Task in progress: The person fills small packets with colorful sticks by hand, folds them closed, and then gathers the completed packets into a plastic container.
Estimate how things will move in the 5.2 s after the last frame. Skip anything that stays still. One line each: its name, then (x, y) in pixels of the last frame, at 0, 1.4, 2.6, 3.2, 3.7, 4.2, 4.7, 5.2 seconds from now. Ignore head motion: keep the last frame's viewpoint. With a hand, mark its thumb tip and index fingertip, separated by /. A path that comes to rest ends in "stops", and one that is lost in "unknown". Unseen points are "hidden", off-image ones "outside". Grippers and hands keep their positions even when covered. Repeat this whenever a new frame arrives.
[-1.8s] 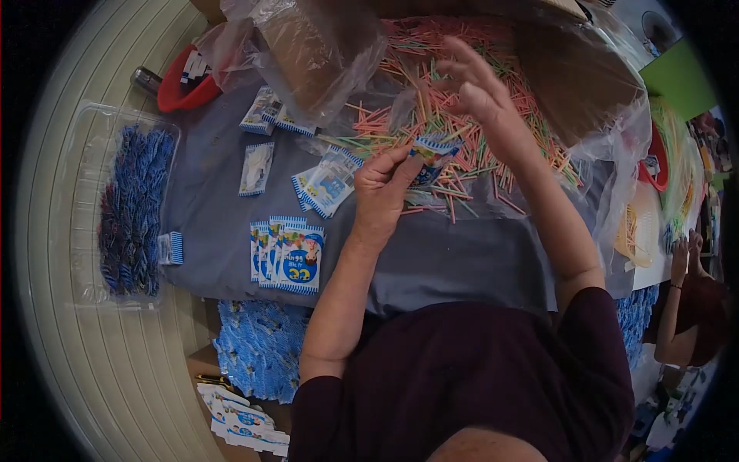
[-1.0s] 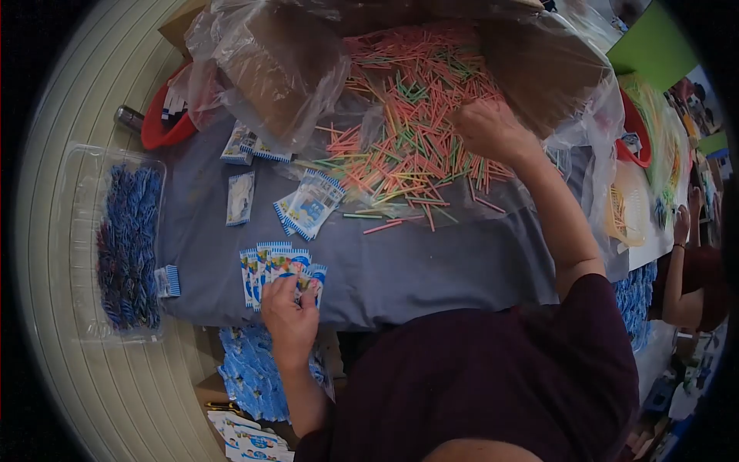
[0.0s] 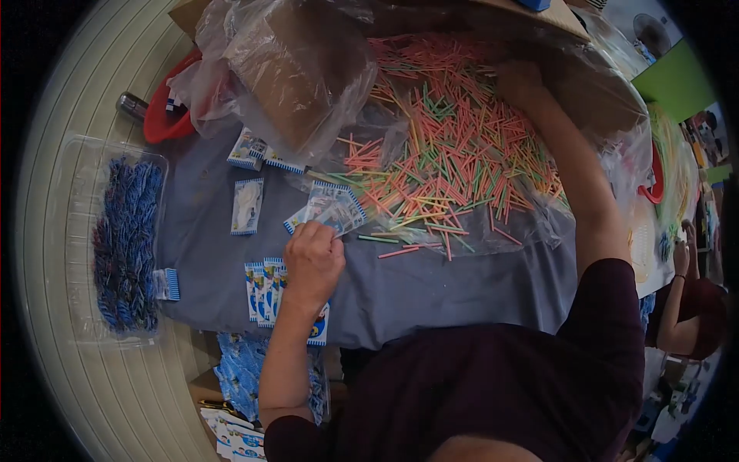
blue and white candy packet: (337, 213) (403, 240) (429, 200) (408, 233) (326, 304) (301, 288) (299, 291) (296, 294)
left hand: (335, 239)/(331, 236) (398, 267)/(388, 264) (426, 208)/(427, 193) (420, 242)/(419, 229) (324, 317)/(314, 303) (299, 299)/(283, 280) (341, 240)/(327, 217) (340, 240)/(334, 224)
right hand: (504, 78)/(501, 74) (484, 193)/(393, 188) (502, 104)/(442, 98) (431, 230)/(417, 213) (377, 316)/(359, 285) (444, 163)/(435, 154) (472, 88)/(471, 71) (477, 92)/(472, 73)

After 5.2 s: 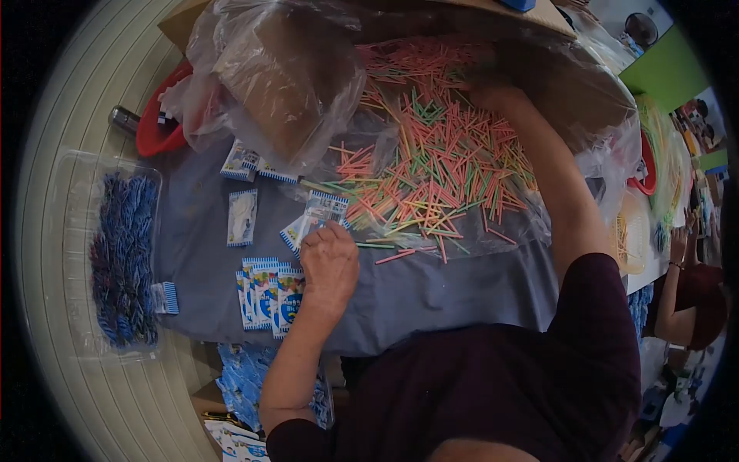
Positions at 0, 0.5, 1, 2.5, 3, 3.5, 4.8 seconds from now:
blue and white candy packet: (323, 218) (323, 218) (325, 216) (412, 216) (427, 180) (418, 196) (344, 323)
bunch of colorful sticks: hidden hidden hidden (488, 158) (438, 137) hidden hidden
left hand: (335, 247)/(329, 232) (330, 239)/(327, 237) (327, 241)/(327, 234) (411, 228)/(404, 223) (427, 190)/(423, 177) (407, 204)/(410, 187) (340, 326)/(330, 318)
right hand: (465, 94)/(460, 75) (479, 82)/(475, 78) (464, 96)/(458, 82) (469, 142)/(423, 181) (437, 130)/(390, 133) (449, 200)/(441, 126) (494, 185)/(467, 167)

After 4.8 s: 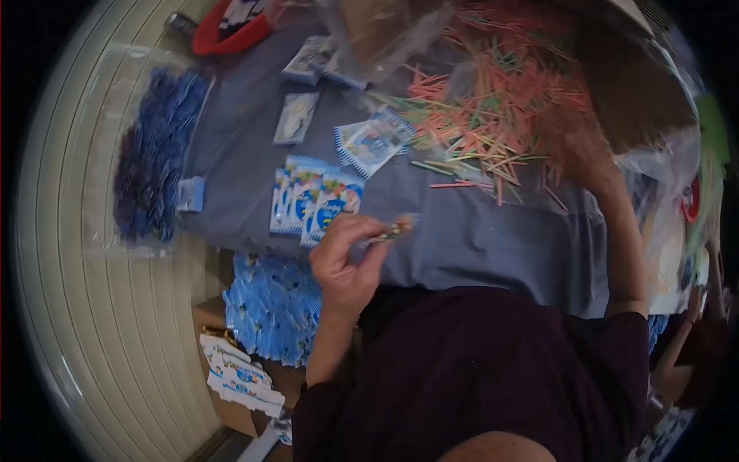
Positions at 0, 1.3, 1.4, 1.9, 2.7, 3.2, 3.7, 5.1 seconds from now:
blue and white candy packet: (393, 229) hidden hidden (354, 208) (354, 208) (354, 208) (354, 208) hidden
blue and white candy packet: (379, 141) (390, 128) (390, 131) (386, 131) (475, 122) (512, 135) (514, 119) (359, 228)
blue and white candy packet: hidden hidden hidden hidden (398, 126) (398, 126) (398, 126) (406, 107)
bunch of colorful sticks: hidden (576, 96) (583, 96) (560, 108) (571, 95) (538, 105) hidden hidden
left hand: (382, 237)/(375, 224) (385, 150)/(384, 145) (386, 152)/(384, 147) (376, 151)/(376, 145) (457, 141)/(453, 132) (512, 141)/(514, 126) (491, 126)/(493, 114) (390, 141)/(390, 134)
right hand: (559, 146)/(538, 119) (549, 88)/(541, 83) (549, 87)/(538, 83) (536, 100)/(521, 81) (560, 83)/(489, 70) (537, 114)/(490, 81) (514, 117)/(521, 87) (558, 47)/(556, 41)

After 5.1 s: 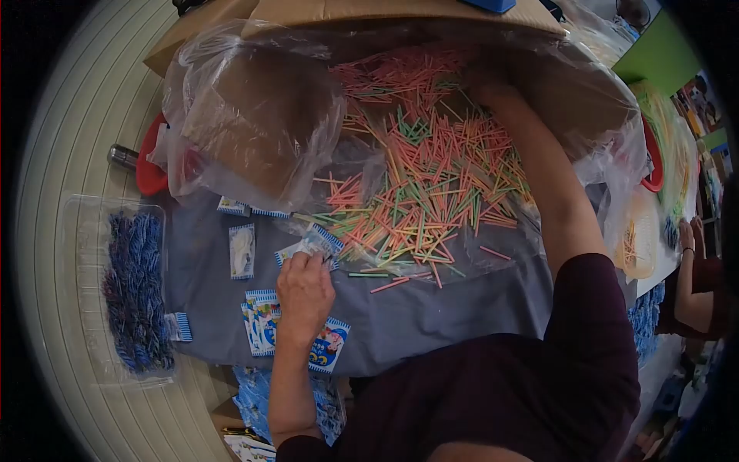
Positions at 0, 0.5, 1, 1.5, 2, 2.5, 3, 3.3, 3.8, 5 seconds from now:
blue and white candy packet: (318, 247) (323, 257) (325, 260) (324, 256) (342, 269) (387, 282) (389, 253) (396, 241) (385, 245) (347, 363)
bunch of colorful sticks: hidden hidden (466, 85) (459, 85) (496, 126) (440, 243) (425, 228) (412, 233) hidden hidden
left hand: (322, 265)/(320, 258) (325, 267)/(322, 265) (318, 275)/(316, 269) (313, 267)/(308, 264) (341, 276)/(336, 271) (386, 279)/(382, 271) (392, 260)/(391, 246) (395, 243)/(394, 225) (372, 242)/(380, 230) (349, 360)/(338, 356)
right hand: (468, 82)/(466, 76) (472, 86)/(463, 71) (439, 73)/(431, 80) (429, 85)/(431, 87) (475, 103)/(435, 103) (391, 249)/(368, 247) (390, 241)/(356, 229) (401, 198)/(359, 177) (463, 173)/(459, 134) (443, 244)/(424, 234)

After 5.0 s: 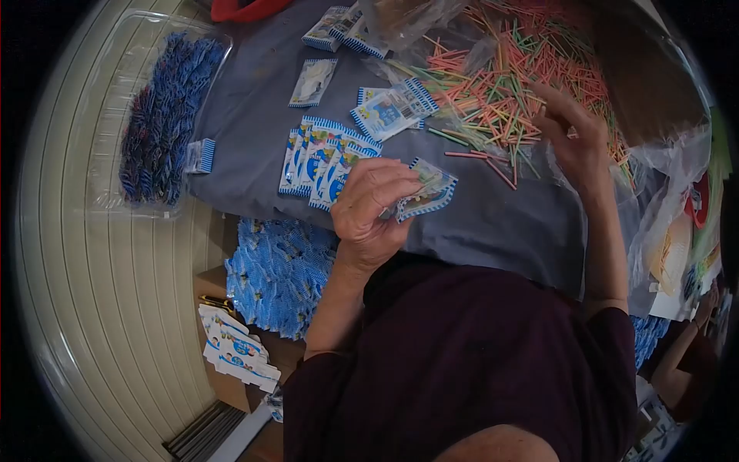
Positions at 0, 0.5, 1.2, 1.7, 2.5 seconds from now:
blue and white candy packet: (425, 191) (429, 197) (437, 205) (385, 205) (375, 194)
blue and white candy packet: (394, 110) (394, 110) (394, 110) (394, 110) (411, 98)
left hand: (414, 201)/(415, 181) (431, 197)/(434, 182) (451, 213)/(447, 199) (389, 212)/(386, 197) (403, 130)/(401, 108)
right hand: (545, 124)/(533, 104) (451, 186)/(454, 181) (459, 203)/(462, 198) (477, 201)/(471, 180) (573, 79)/(583, 81)

